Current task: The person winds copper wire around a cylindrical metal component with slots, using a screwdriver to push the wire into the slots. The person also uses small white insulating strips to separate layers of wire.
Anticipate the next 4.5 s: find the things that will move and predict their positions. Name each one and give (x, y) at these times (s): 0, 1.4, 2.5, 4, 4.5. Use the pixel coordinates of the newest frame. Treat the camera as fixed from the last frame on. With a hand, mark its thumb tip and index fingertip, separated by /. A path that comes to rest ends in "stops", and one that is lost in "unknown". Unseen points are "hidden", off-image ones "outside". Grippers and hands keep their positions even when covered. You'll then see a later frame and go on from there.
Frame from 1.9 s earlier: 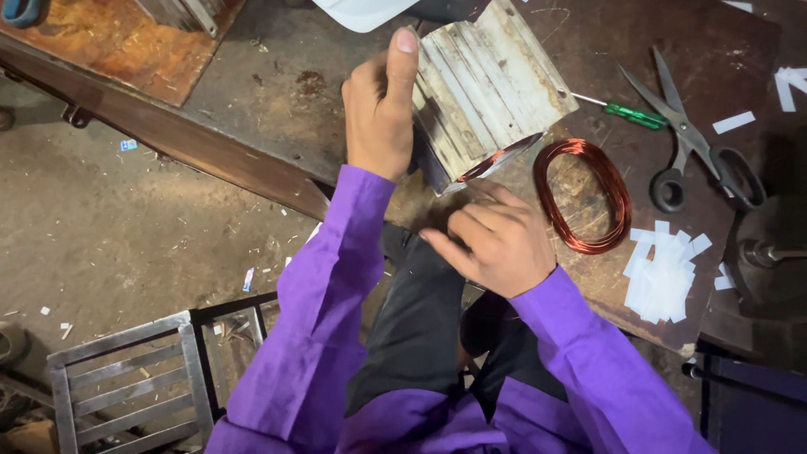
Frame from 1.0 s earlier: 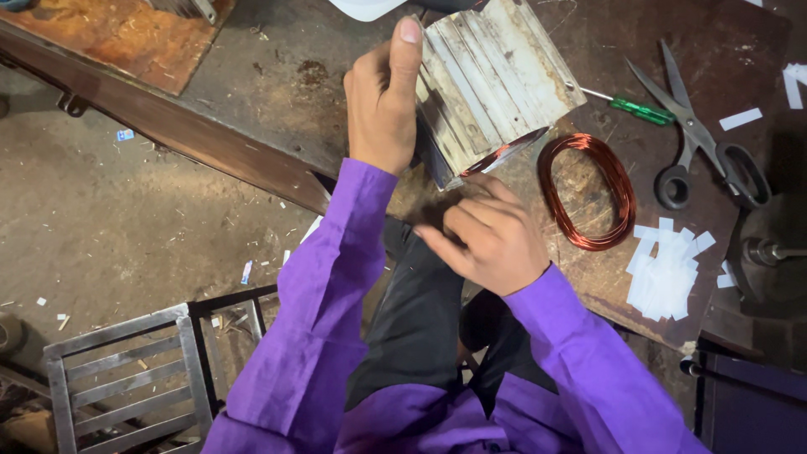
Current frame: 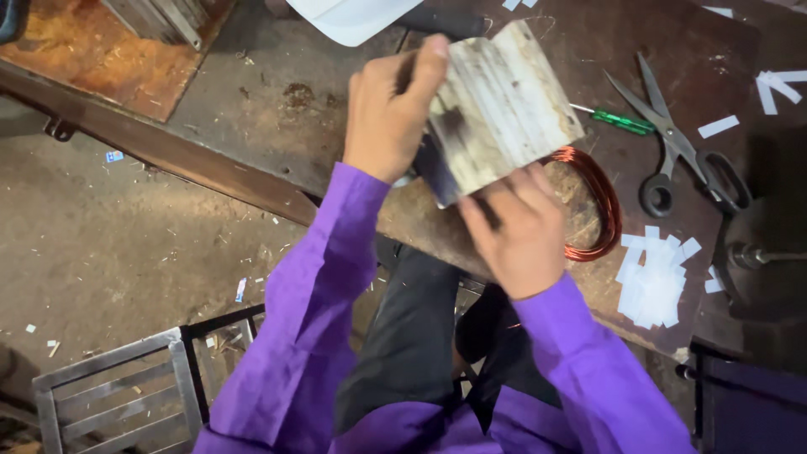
ribbed metal motor stator housing: (494, 113) (451, 109) (462, 112) (418, 173) (458, 191)
left hand: (443, 40)/(431, 75) (371, 47)/(378, 76) (386, 55)/(383, 99) (342, 96)/(388, 105) (466, 269)/(372, 139)
right hand: (464, 201)/(480, 187) (516, 201)/(522, 189) (637, 116)/(646, 101) (459, 234)/(494, 193) (477, 233)/(494, 199)

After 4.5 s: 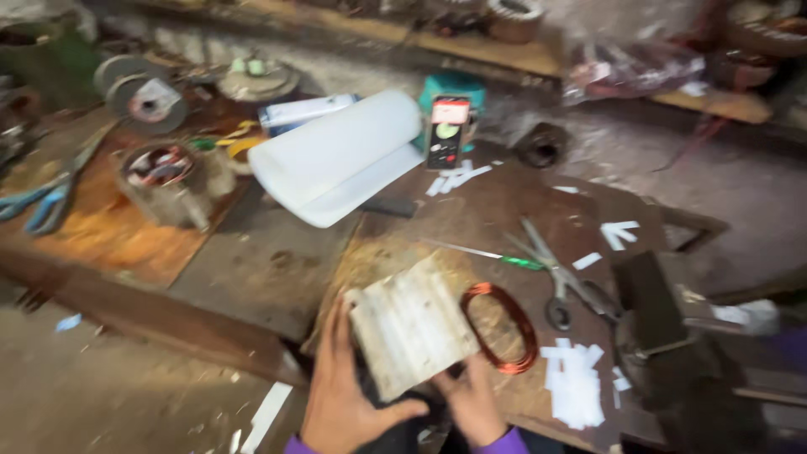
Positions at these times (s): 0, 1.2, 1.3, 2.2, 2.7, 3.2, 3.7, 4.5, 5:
ribbed metal motor stator housing: (409, 328) (400, 312) (396, 310) (409, 306) (402, 303) (387, 321) (381, 298) (397, 289) (400, 290)
left hand: (419, 393)/(340, 295) (409, 365)/(335, 296) (408, 364)/(334, 293) (408, 356)/(339, 288) (368, 356)/(324, 274) (322, 326)/(346, 302) (314, 278)/(343, 275) (342, 267)/(357, 274) (345, 265)/(354, 278)
right hand: (431, 364)/(441, 333) (422, 357)/(436, 319) (421, 356)/(435, 318) (428, 355)/(437, 320) (439, 275)/(435, 259) (492, 400)/(498, 359) (626, 365)/(616, 347) (416, 354)/(411, 333) (403, 373)/(417, 331)

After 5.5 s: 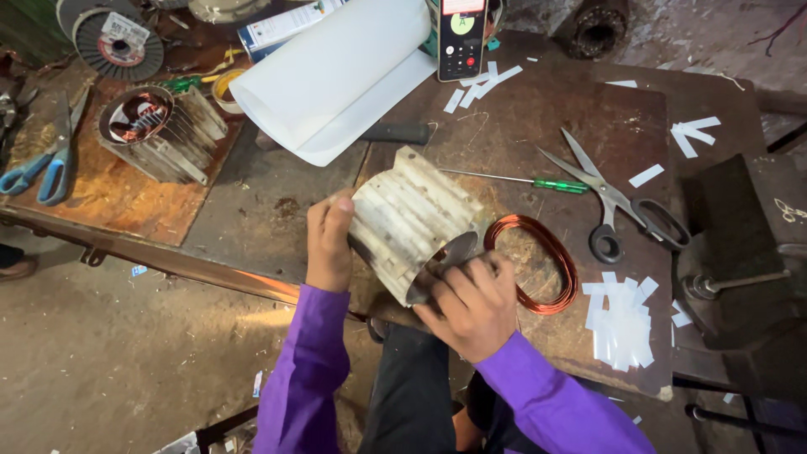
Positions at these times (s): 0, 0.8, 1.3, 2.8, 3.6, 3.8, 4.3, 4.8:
ribbed metal motor stator housing: (414, 226) (396, 231) (389, 254) (391, 268) stops
copper wire coil: (531, 264) (531, 264) (531, 264) (535, 257) (574, 346) (541, 392) (481, 411) (458, 379)
left hand: (346, 201)/(358, 207) (321, 221)/(358, 209) (313, 247)/(347, 251) (455, 401)/(449, 382) (519, 291)/(527, 332) (490, 369)/(508, 394) (437, 403)/(444, 444) (419, 376)/(427, 423)
right hand: (419, 302)/(426, 273) (429, 265)/(436, 249) (428, 282)/(433, 264) (538, 290)/(535, 266) (602, 414)/(575, 372) outside/(560, 405) (466, 414)/(457, 369) (484, 349)/(467, 320)

